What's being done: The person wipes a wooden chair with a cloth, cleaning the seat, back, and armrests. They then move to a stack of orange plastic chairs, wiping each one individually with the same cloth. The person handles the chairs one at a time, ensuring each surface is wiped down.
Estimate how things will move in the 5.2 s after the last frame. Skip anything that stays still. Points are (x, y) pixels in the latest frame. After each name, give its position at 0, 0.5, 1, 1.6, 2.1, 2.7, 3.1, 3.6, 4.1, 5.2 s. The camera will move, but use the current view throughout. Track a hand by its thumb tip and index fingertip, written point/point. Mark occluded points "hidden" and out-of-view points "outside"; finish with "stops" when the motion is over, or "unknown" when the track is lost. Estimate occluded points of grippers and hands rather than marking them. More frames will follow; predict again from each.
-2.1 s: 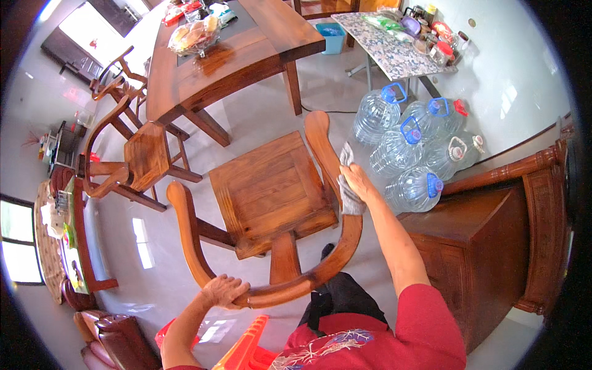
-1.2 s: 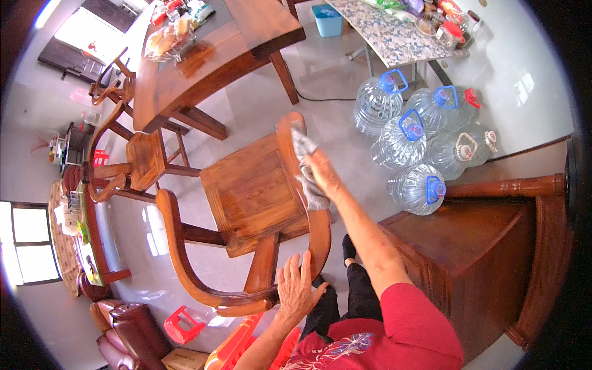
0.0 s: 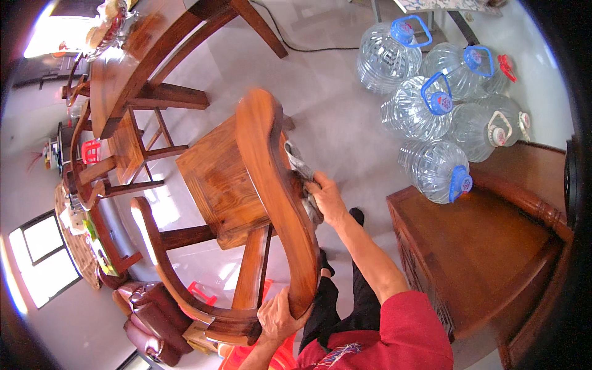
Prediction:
grey cleaning cloth: (305, 183) (289, 142) (328, 215) (299, 253) (319, 258) (280, 263) (242, 273) (237, 271) (275, 312) (207, 303)
left hand: (311, 306)/(286, 285) (311, 302)/(288, 284) (309, 305)/(286, 284) (312, 304)/(293, 287) (317, 303)/(295, 283) (326, 329)/(306, 316) (228, 324)/(214, 317) (225, 317)/(218, 310) (222, 312)/(222, 310) (226, 315)/(198, 302)
right hand: (306, 184)/(301, 177) (284, 163)/(283, 155) (319, 218)/(321, 209) (307, 242)/(299, 231) (322, 249)/(318, 247) (279, 252)/(266, 254) (276, 244)/(256, 247) (279, 252)/(253, 255) (300, 299)/(277, 296) (216, 308)/(209, 299)

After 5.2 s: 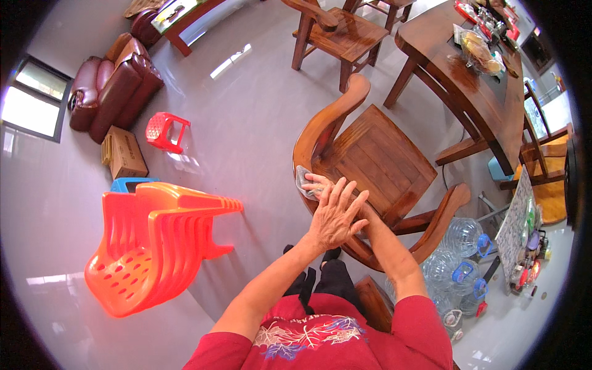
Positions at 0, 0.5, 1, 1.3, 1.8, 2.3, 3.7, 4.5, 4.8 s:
grey cleaning cloth: (306, 184) (380, 262) (331, 220) (367, 253) (338, 175) (317, 164) (324, 174) (334, 116) (362, 130)
left hand: (365, 222)/(365, 192) (294, 211)/(285, 197) (275, 238)/(275, 229) (247, 244)/(248, 236) (191, 213)/(184, 205) (185, 216)/(176, 208) (177, 224)/(171, 218) (174, 230)/(170, 224) (171, 233)/(167, 226)
right hand: (314, 199)/(308, 184) (375, 255)/(374, 248) (324, 229)/(321, 214) (362, 261)/(358, 251) (354, 198)/(349, 183) (295, 176)/(299, 172) (303, 203)/(307, 200) (339, 116)/(341, 114) (337, 138)/(340, 138)

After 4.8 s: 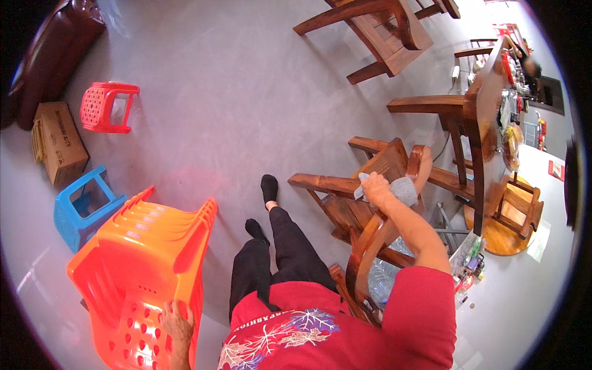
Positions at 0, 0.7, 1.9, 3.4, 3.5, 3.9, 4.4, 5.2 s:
grey cleaning cloth: (396, 191) (350, 179) (368, 191) (367, 222) (364, 226) (304, 280) (179, 328) (180, 317)
left hand: (187, 310)/(177, 303) (186, 314)/(178, 306) (186, 312)/(178, 306) (191, 298)/(175, 290) (189, 300)/(171, 291) (204, 323)/(172, 321) (200, 315)/(181, 318) (200, 326)/(185, 328)
right hand: (367, 187)/(368, 184) (344, 184)/(345, 179) (376, 196)/(373, 194) (357, 239)/(360, 233) (356, 244)/(359, 238) (318, 286)/(303, 271) (188, 330)/(178, 333) (185, 319)/(178, 315)

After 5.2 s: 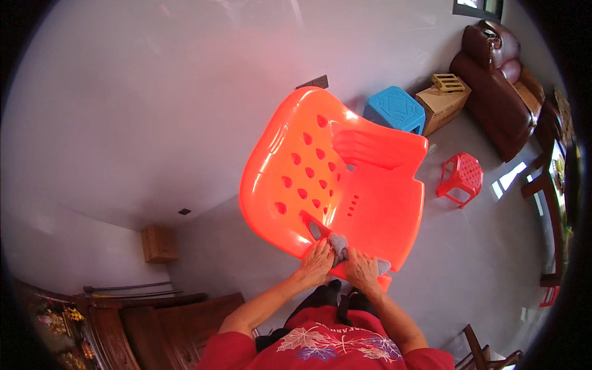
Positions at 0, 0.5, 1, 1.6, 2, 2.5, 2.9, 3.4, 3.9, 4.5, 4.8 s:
grey cleaning cloth: (350, 253) (270, 189) (328, 106) (276, 162) (318, 152) (346, 193) (336, 164) (277, 153) (340, 206) (282, 174) (282, 118)
left hand: (331, 269)/(333, 251) (250, 175)/(251, 163) (265, 187)/(257, 164) (259, 184)/(256, 165) (255, 185)/(253, 166) (248, 189)/(245, 170) (250, 186)/(250, 168) (254, 181)/(254, 164) (247, 191)/(247, 171) (249, 189)/(250, 176) (252, 186)/(256, 171)
right hand: (348, 261)/(351, 252) (275, 210)/(280, 187) (321, 108)/(334, 99) (271, 177)/(283, 156) (305, 157)/(321, 147) (338, 192)/(349, 188) (323, 168)/(331, 163) (279, 172)/(286, 159) (335, 212)/(343, 205) (283, 190)/(287, 173) (286, 130)/(287, 111)

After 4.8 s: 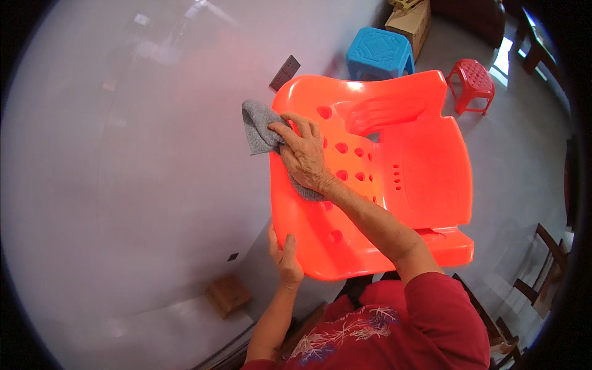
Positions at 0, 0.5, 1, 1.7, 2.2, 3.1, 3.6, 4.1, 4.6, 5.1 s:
grey cleaning cloth: (276, 141) (334, 226) (431, 248) (374, 245) (417, 254) (466, 247) (461, 256) (457, 217) (289, 120) (412, 88)
left hand: (288, 236)/(281, 214) (285, 220)/(285, 201) (295, 205)/(273, 182) (295, 220)/(272, 194) (282, 234)/(273, 215) (276, 235)/(271, 217) (273, 231)/(269, 212) (279, 208)/(263, 183) (289, 171)/(264, 150) (286, 173)/(263, 154)
right hand: (288, 152)/(276, 130) (339, 251)/(339, 235) (428, 228)/(428, 224) (360, 233)/(363, 230) (405, 242)/(404, 239) (461, 229)/(454, 227) (460, 232)/(453, 231) (456, 199)/(449, 200) (286, 114)/(279, 94) (405, 84)/(406, 76)

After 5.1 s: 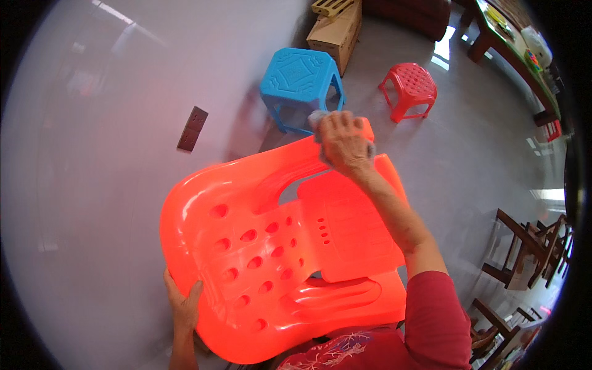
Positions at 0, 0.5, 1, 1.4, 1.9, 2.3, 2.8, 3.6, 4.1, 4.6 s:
grey cleaning cloth: (335, 139) (361, 164) (293, 194) (374, 195) (404, 241) (384, 266) (339, 314) (331, 303) (404, 295) (218, 337)
left hand: (199, 281)/(175, 260) (195, 284)/(174, 264) (194, 283)/(172, 262) (192, 283)/(174, 263) (190, 276)/(173, 255) (190, 272)/(171, 248) (185, 287)/(179, 266) (218, 336)/(220, 310) (208, 329)/(199, 313) (213, 349)/(217, 321)
right hand: (325, 134)/(327, 124) (366, 146)/(372, 141) (297, 213)/(294, 198) (378, 192)/(378, 179) (409, 230)/(403, 234) (401, 266)/(396, 267) (329, 310)/(332, 300) (332, 319)/(327, 311) (399, 272)/(397, 263) (241, 344)/(222, 347)

